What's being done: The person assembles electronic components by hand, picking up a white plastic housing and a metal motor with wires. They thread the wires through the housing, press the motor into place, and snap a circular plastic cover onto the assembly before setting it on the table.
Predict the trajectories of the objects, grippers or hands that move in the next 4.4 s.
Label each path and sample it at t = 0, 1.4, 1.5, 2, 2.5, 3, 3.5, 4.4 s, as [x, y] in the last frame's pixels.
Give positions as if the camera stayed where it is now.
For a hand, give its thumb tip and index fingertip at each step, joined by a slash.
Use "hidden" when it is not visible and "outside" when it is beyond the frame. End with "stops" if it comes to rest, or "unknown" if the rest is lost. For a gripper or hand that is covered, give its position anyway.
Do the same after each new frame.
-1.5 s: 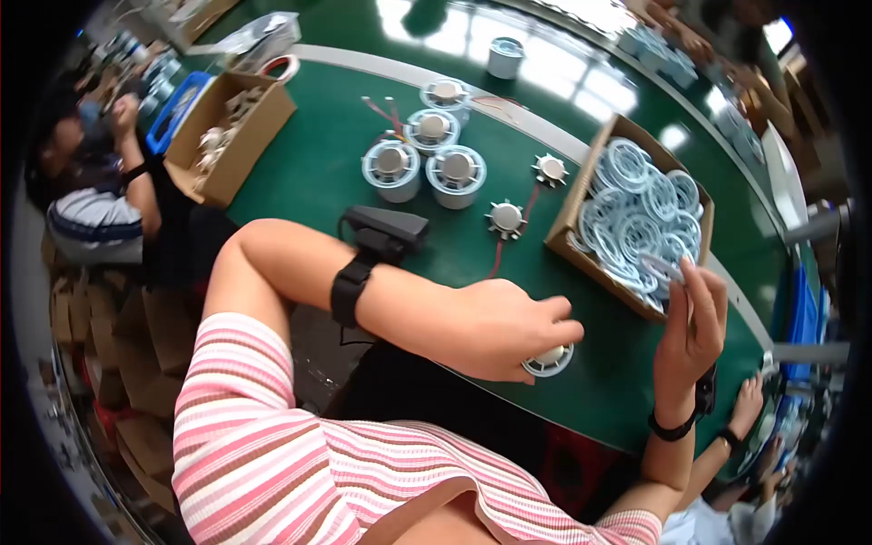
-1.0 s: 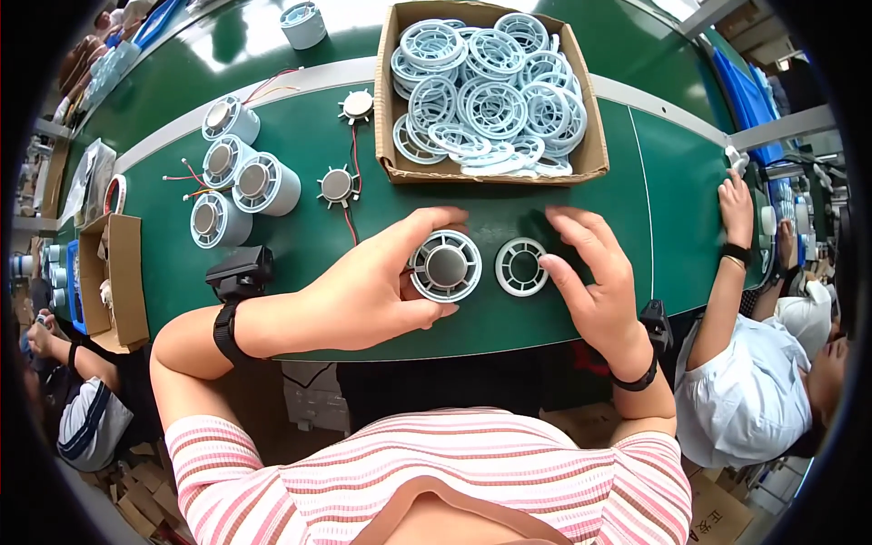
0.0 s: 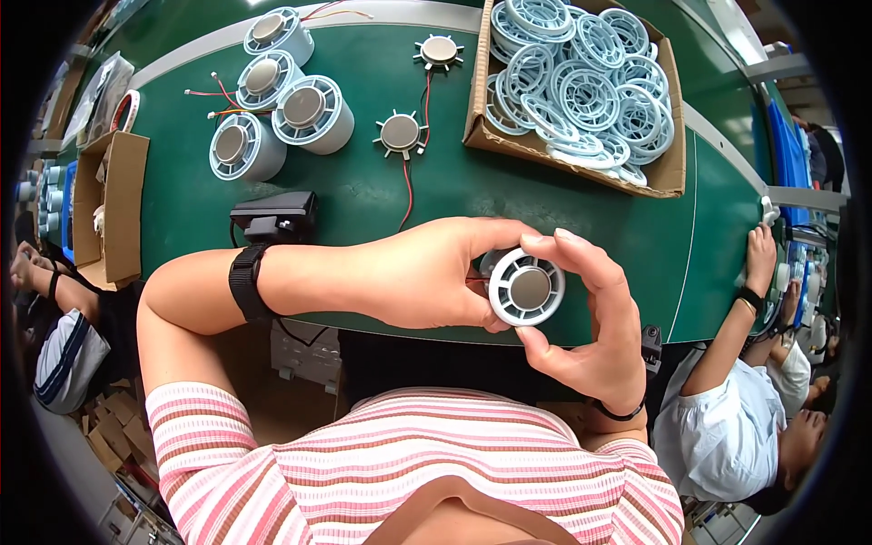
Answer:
pale blue cylindrical housing: [519, 283] [713, 234] stops
pale blue cylindrical housing: [313, 113] [449, 199] [491, 242] [497, 253] [491, 236] [515, 250] [516, 254] [569, 248]
spoked plastic ring cover: [527, 287] [727, 236] stops
spoked plastic ring cover: hidden hidden hidden [666, 186] [575, 251] [528, 255] [523, 257] [587, 250]
left hand: [511, 322]/[546, 250] [408, 230]/[469, 161] [448, 270]/[510, 213] [482, 288]/[537, 233] [485, 268]/[519, 184] [497, 289]/[530, 211] [497, 292]/[533, 217] [444, 242]/[474, 170]
right hand: [521, 325]/[556, 231] [622, 122]/[613, 99] [610, 113]/[599, 94] [669, 200]/[680, 172] [569, 275]/[591, 229] [510, 291]/[573, 193] [513, 295]/[544, 219] [568, 267]/[583, 212]

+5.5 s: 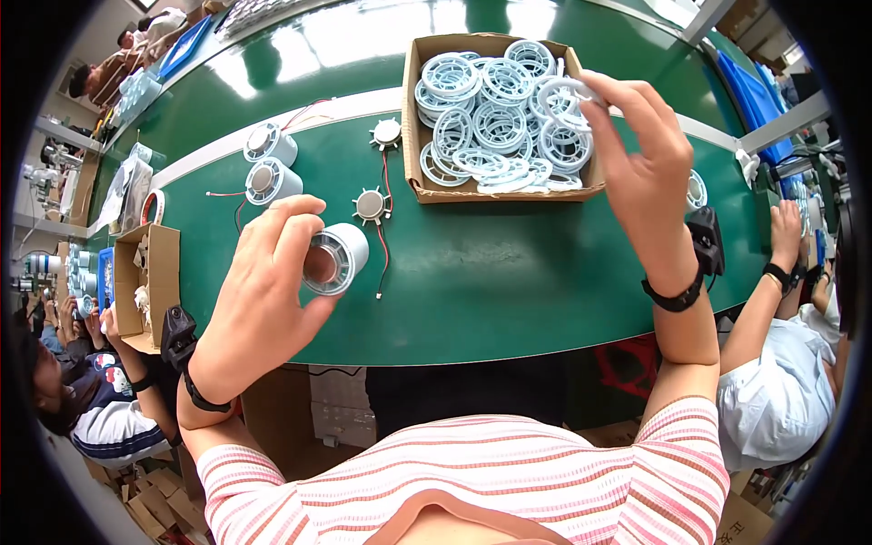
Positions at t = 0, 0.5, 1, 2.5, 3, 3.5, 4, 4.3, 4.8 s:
pale blue cylindrical housing: [334, 258] [464, 264] [483, 278] [525, 285] [670, 196] hidden hidden hidden hidden
pale blue cylindrical housing: [272, 183] [272, 183] [272, 183] [272, 183] [272, 184] [399, 279] [456, 264] [478, 274] [483, 278]
spoked plastic ring cover: [571, 104] [529, 271] [482, 278] [534, 285] [681, 192] hidden hidden hidden hidden
spoked plastic ring cover: hidden hidden hidden hidden hidden [516, 156] [533, 264] [527, 259] [481, 276]
left hand: [324, 281]/[325, 226] [449, 296]/[456, 235] [469, 314]/[494, 249] [426, 255]/[420, 210] [285, 199]/[262, 162] [402, 301]/[394, 226] [457, 300]/[467, 223] [469, 317]/[488, 245] [467, 311]/[493, 252]
right hand: [577, 120]/[575, 78] [530, 291]/[531, 242] [493, 313]/[502, 215] [536, 306]/[522, 259] [539, 161]/[525, 131] [537, 160]/[530, 128] [552, 280]/[550, 242] [523, 295]/[530, 213] [489, 311]/[480, 233]

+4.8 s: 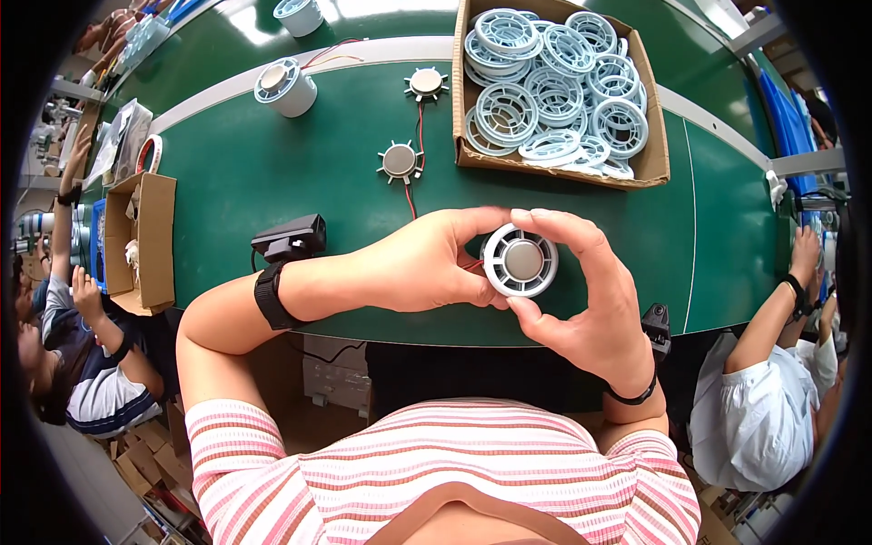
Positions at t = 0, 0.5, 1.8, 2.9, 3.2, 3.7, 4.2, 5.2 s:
pale blue cylindrical housing: [516, 258] [519, 261] [516, 258] [720, 215] hidden hidden hidden hidden
pale blue cylindrical housing: [285, 87] [285, 87] [285, 87] [321, 101] [401, 178] [500, 248] [523, 260] [528, 282]
spoked plastic ring cover: hidden hidden hidden hidden [604, 133] [547, 250] [552, 260] [534, 284]
left hand: [496, 292]/[528, 230] [488, 296]/[529, 237] [513, 267]/[534, 229] [338, 99]/[313, 75] [404, 190]/[398, 117] [480, 280]/[517, 214] [515, 301]/[538, 233] [503, 318]/[544, 259]
right hand: [521, 296]/[532, 213] [527, 297]/[529, 224] [501, 304]/[534, 213] [591, 141]/[569, 118] [632, 142]/[618, 108] [559, 270]/[578, 214] [538, 292]/[584, 199] [532, 324]/[542, 246]

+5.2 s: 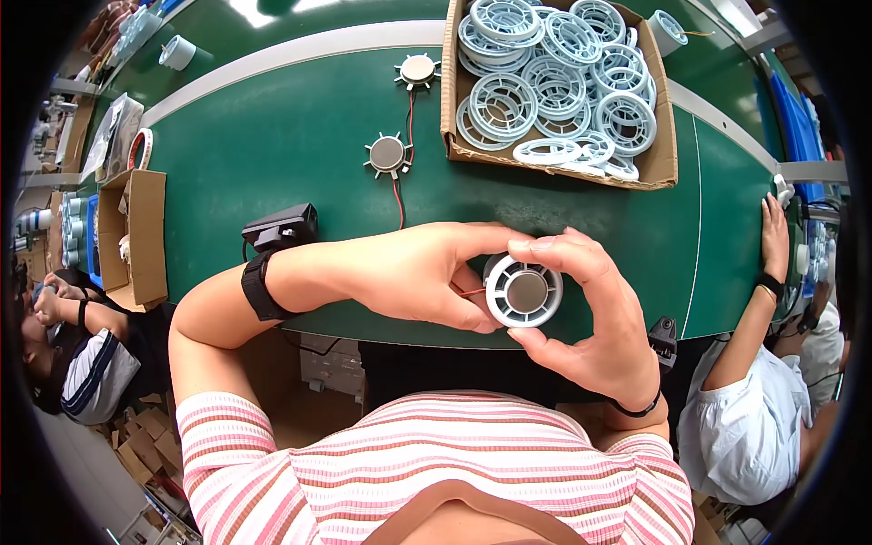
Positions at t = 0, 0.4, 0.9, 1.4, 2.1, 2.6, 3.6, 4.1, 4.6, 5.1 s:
pale blue cylindrical housing: [519, 286] [518, 287] [724, 217] [724, 217] hidden hidden hidden hidden hidden hidden
pale blue cylindrical housing: [177, 53] [177, 53] [177, 53] [177, 53] [177, 53] [177, 53] outside [531, 284] [512, 263] [513, 289]
spoked plastic ring cover: [525, 290] [521, 288] [738, 219] [738, 219] hidden hidden hidden hidden hidden hidden
left hand: [491, 322]/[538, 260] [508, 304]/[533, 252] [508, 261]/[515, 209] [501, 247]/[512, 236] [499, 237]/[508, 234] [496, 251]/[505, 246] outside [509, 298]/[561, 252] [447, 273]/[467, 226] [425, 290]/[420, 284]
right hand: [521, 328]/[533, 252] [514, 321]/[514, 253] [649, 329]/[656, 302] [784, 208]/[785, 204] [763, 203]/[769, 206] [784, 248]/[782, 247] [628, 379]/[611, 381] [552, 289]/[564, 232] [516, 294]/[559, 202] [496, 296]/[482, 267]

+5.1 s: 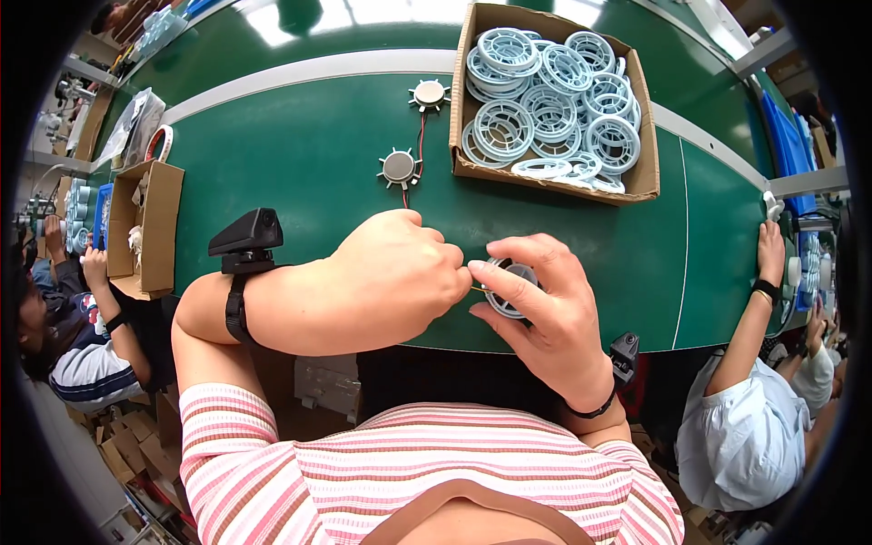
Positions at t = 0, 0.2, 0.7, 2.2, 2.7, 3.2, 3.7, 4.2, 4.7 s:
pale blue cylindrical housing: [512, 287] [520, 305] [514, 296] [522, 289] [522, 289] [523, 298] [526, 303] [525, 294] [556, 290]
round metal motor with wires: [399, 166] [399, 166] [392, 186] [532, 292] [528, 293] [526, 297] [527, 301] [528, 289] [573, 314]
left hand: [430, 295]/[425, 289] [431, 252]/[408, 228] [405, 196]/[386, 176] [481, 293]/[497, 271] [471, 286]/[483, 276] [493, 322]/[524, 267] [495, 330]/[528, 270] [499, 331]/[538, 261] [488, 330]/[535, 248]
right hand: [495, 304]/[484, 271] [487, 310]/[490, 296] [485, 294]/[493, 262] [535, 318]/[540, 292] [535, 317]/[536, 294] [537, 324]/[533, 301] [540, 341]/[532, 315] [504, 345]/[555, 279] [528, 320]/[567, 270]

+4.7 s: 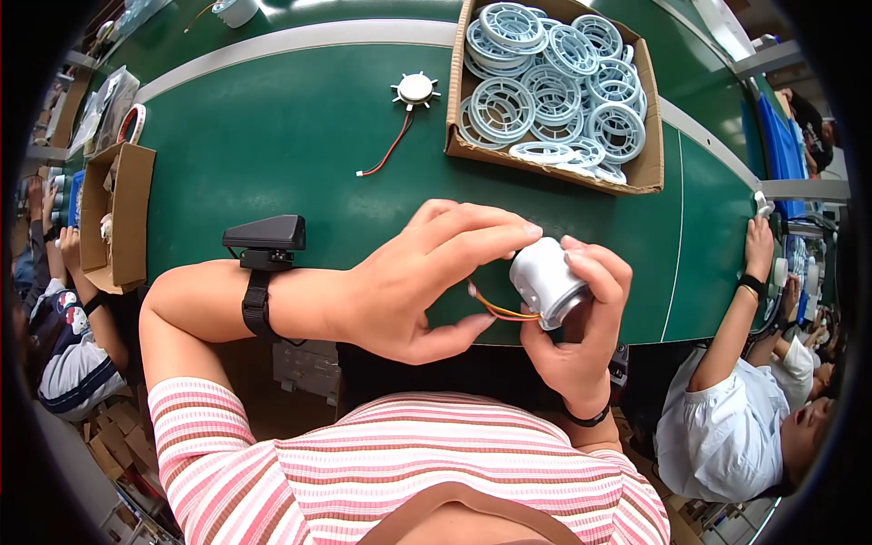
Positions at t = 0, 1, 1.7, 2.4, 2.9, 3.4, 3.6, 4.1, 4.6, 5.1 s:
pale blue cylindrical housing: [549, 281] [527, 319] [529, 332] [528, 298] [528, 290] [527, 292] [524, 296] [526, 299] [637, 254] [722, 231]
round metal motor with wires: [570, 308] hidden hidden hidden hidden hidden hidden hidden [666, 278] [734, 231]
left hand: [476, 321]/[530, 237] [482, 362]/[532, 267] [489, 333]/[526, 305] [482, 315]/[516, 273] [481, 339]/[526, 226] [480, 341]/[519, 239] [488, 336]/[522, 259] [484, 333]/[515, 275] [452, 187]/[523, 205] [444, 153]/[532, 220]
right hand: [516, 309]/[562, 259] [486, 340]/[617, 297] [479, 334]/[625, 272] [508, 369]/[586, 255] [497, 347]/[578, 263] [496, 352]/[574, 259] [500, 337]/[589, 247] [495, 346]/[564, 267] [621, 282]/[678, 231] [723, 227]/[747, 219]

